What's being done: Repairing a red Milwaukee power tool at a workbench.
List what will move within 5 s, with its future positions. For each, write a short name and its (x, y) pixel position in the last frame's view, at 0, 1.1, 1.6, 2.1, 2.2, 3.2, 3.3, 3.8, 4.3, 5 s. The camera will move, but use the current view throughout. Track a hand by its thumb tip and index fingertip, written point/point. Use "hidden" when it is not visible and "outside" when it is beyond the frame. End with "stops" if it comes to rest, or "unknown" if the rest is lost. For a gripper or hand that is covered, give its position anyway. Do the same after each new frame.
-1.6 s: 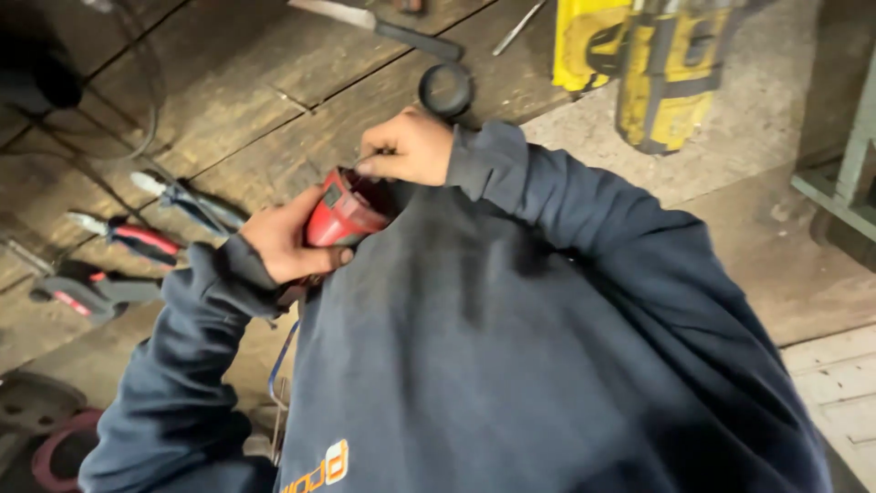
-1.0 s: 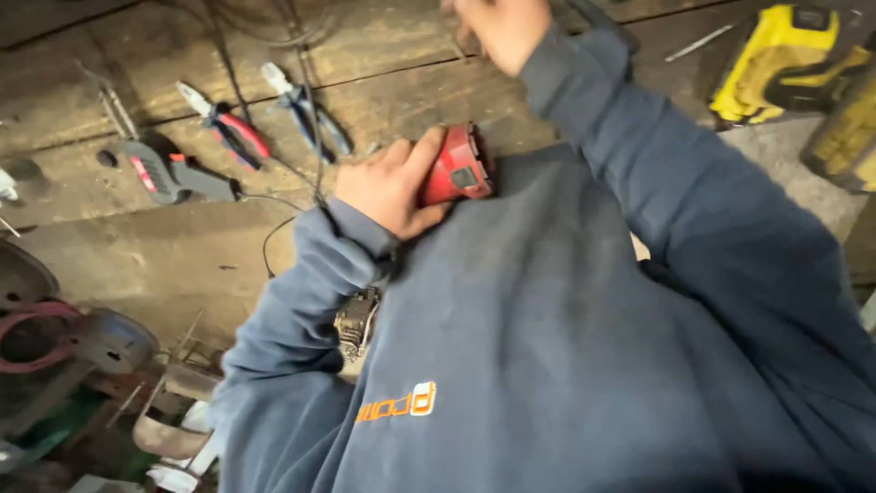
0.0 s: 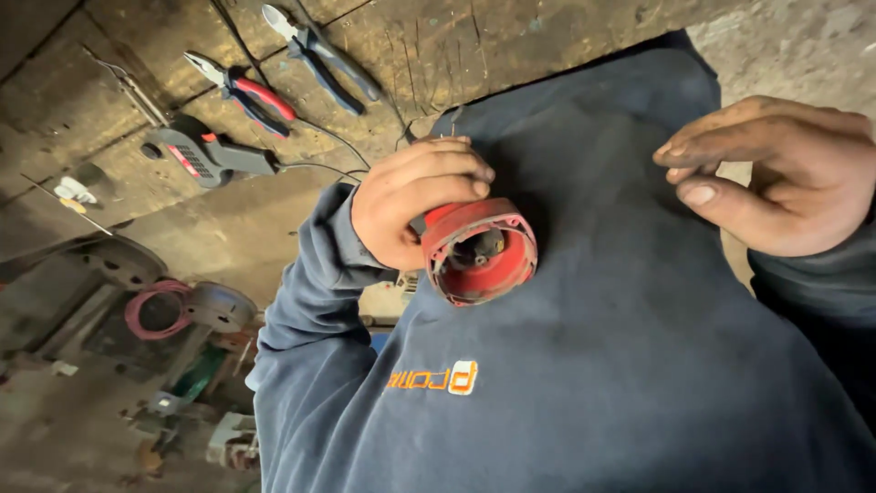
red power tool motor housing: (468, 238) (493, 205) (523, 221) (510, 255) (510, 256) (538, 217) (538, 211) (536, 213) (535, 203) (501, 220)
left hand: (469, 240)/(477, 188) (492, 236)/(505, 149) (515, 236)/(518, 167) (519, 231)/(498, 198) (518, 233)/(497, 200) (529, 216)/(523, 188) (519, 199)/(540, 193) (540, 205)/(590, 214) (526, 204)/(584, 176) (492, 210)/(518, 201)
right hand: (687, 177)/(690, 149) (570, 260)/(553, 220) (634, 292)/(618, 248) (639, 331)/(628, 292) (638, 333)/(626, 293) (579, 311)/(576, 245) (574, 308)/(576, 240) (599, 298)/(596, 261) (583, 259)/(601, 252) (598, 303)/(576, 264)

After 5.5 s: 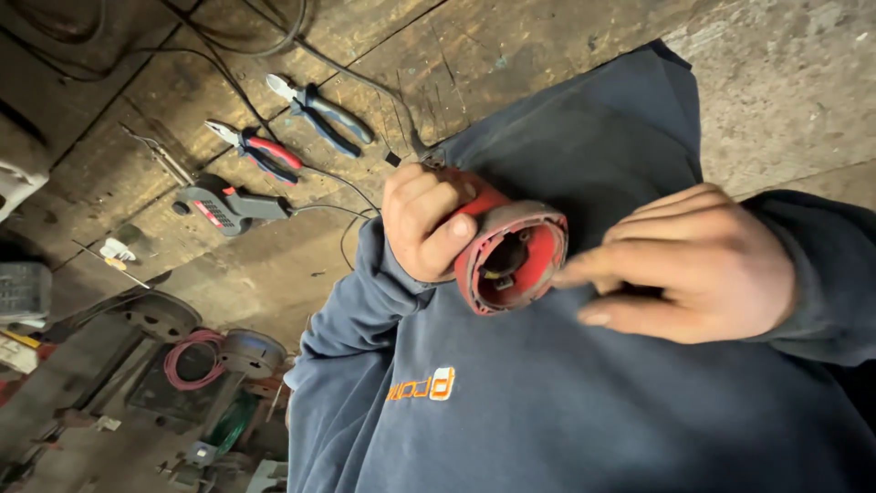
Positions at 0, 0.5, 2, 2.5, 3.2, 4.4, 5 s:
red power tool motor housing: (495, 240) (497, 226) (464, 253) (448, 259) (474, 273) (476, 230) (481, 239)
left hand: (492, 225)/(470, 219) (488, 216)/(473, 218) (439, 230)/(420, 202) (453, 228)/(406, 196) (480, 241)/(441, 212) (494, 276)/(462, 167) (500, 309)/(472, 182)
right hand: (597, 314)/(570, 270) (545, 307)/(517, 244) (629, 266)/(582, 204) (590, 244)/(562, 186) (584, 231)/(551, 182) outside (759, 197)/(744, 159)

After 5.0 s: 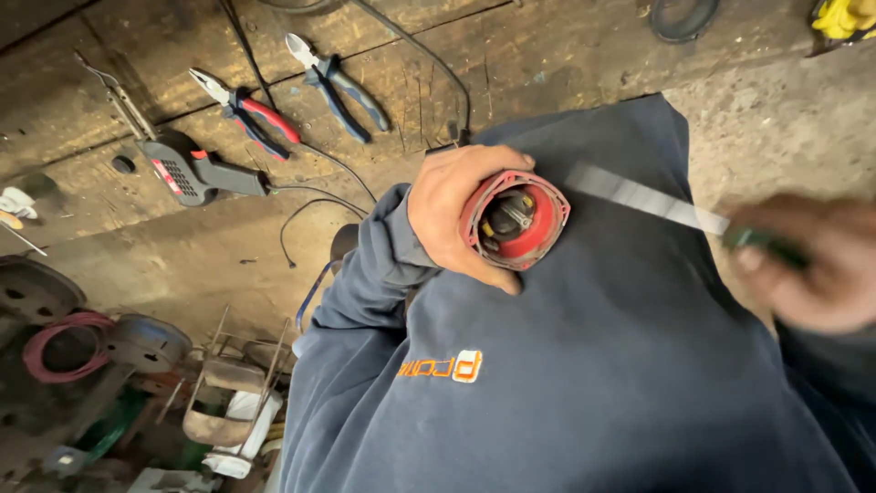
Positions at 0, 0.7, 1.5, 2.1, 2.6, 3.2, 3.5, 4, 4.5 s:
red power tool motor housing: (512, 219) (515, 223) (492, 222) (509, 229) (513, 232) (510, 226) stops
green-handled screwdriver: (705, 220) (614, 249) (608, 261) (605, 258) (599, 260) (602, 261) (602, 260) (598, 254) (606, 254)
left hand: (513, 292)/(520, 160) (527, 290)/(523, 169) (497, 296)/(494, 179) (521, 288)/(508, 175) (525, 290)/(512, 177) (525, 287)/(501, 173) (519, 284)/(498, 170) (524, 276)/(510, 165) (523, 283)/(514, 170)
right hand: (736, 230)/(729, 195) (677, 288)/(632, 249) (664, 296)/(629, 261) (663, 303)/(619, 256) (657, 307)/(611, 253) (658, 305)/(620, 262) (652, 303)/(616, 256) (654, 313)/(611, 252) (644, 301)/(609, 241)

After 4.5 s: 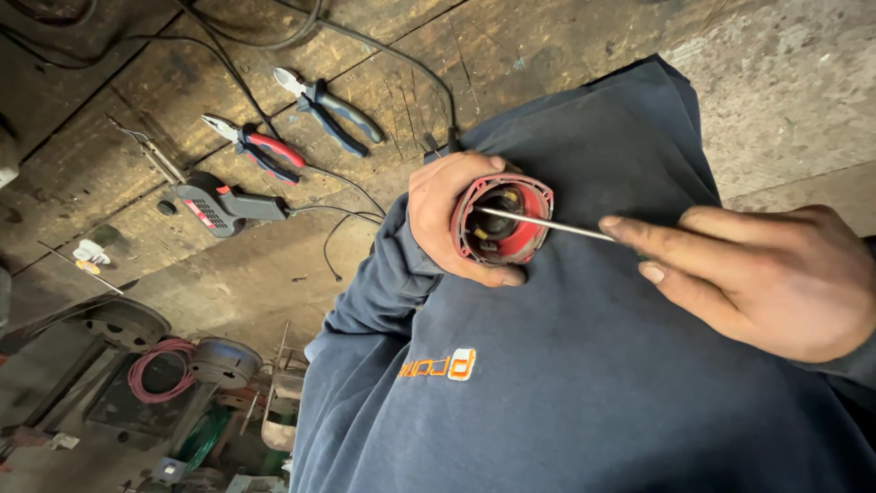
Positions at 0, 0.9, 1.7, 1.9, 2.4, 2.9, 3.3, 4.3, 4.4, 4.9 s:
red power tool motor housing: (501, 218) (502, 224) (477, 212) (487, 212) (496, 225) (499, 230) (484, 221) (503, 219) (506, 229) (500, 249)
green-handled screwdriver: (605, 237) (603, 237) (594, 244) (599, 234) (596, 242) (601, 240) (606, 228) (617, 10) (658, 14) (729, 128)
left hand: (520, 275)/(492, 165) (517, 276)/(494, 172) (497, 278)/(471, 163) (497, 284)/(474, 163) (515, 278)/(486, 172) (518, 279)/(484, 183) (496, 287)/(470, 174) (521, 273)/(485, 164) (516, 293)/(502, 172) (452, 258)/(563, 219)
right hand: (650, 282)/(606, 223) (663, 269)/(610, 232) (652, 271)/(607, 236) (656, 270)/(612, 233) (645, 286)/(602, 233) (655, 274)/(613, 239) (653, 263)/(616, 229) (643, 45)/(647, 7) (668, 44)/(684, 10) (672, 152)/(699, 115)

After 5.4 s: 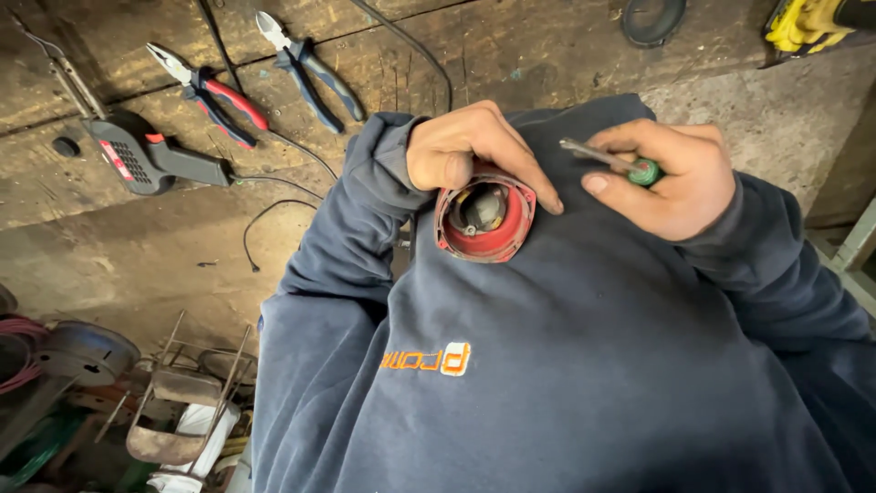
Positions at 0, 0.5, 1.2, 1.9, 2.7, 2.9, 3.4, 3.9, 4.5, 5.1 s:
red power tool motor housing: (485, 216) (507, 206) (499, 214) (505, 217) (508, 217) (513, 216) stops
green-handled screwdriver: (619, 163) (649, 165) (615, 220) (611, 220) (629, 215) (617, 219) (622, 225) (615, 223) (618, 210) (615, 220)
left hand: (446, 173)/(549, 199) (468, 157)/(517, 153) (473, 225)/(536, 187) (484, 222)/(554, 188) (488, 218)/(553, 193) (495, 216)/(553, 192) (499, 215)/(557, 191) (500, 218)/(556, 192) (506, 219)/(562, 195) (484, 212)/(551, 198)
right hand: (593, 180)/(600, 144) (639, 193)/(663, 146) (651, 231)/(626, 205) (650, 235)/(619, 210) (663, 232)/(642, 202) (645, 232)/(629, 206) (660, 242)/(636, 213) (646, 238)/(628, 210) (646, 219)/(641, 196) (650, 222)/(682, 224)

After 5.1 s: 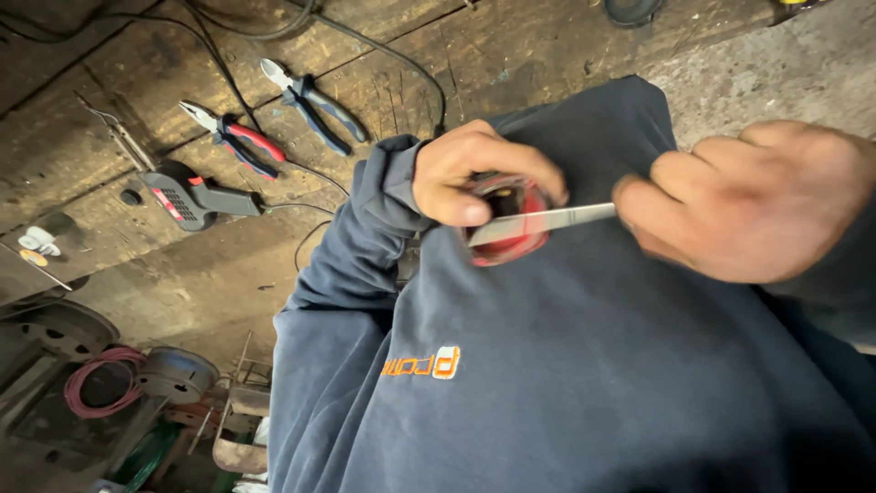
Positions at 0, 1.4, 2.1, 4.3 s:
red power tool motor housing: (504, 219) (500, 210) (503, 218) (468, 203)
blue-gray handled cutting pliers: (308, 100) (308, 100) (308, 100) (578, 8)
left hand: (466, 216)/(542, 193) (484, 206)/(546, 181) (485, 214)/(545, 186) (474, 274)/(476, 149)
right hand: (647, 210)/(678, 210) (645, 217)/(661, 216) (657, 203)/(669, 190) (633, 60)/(603, 3)

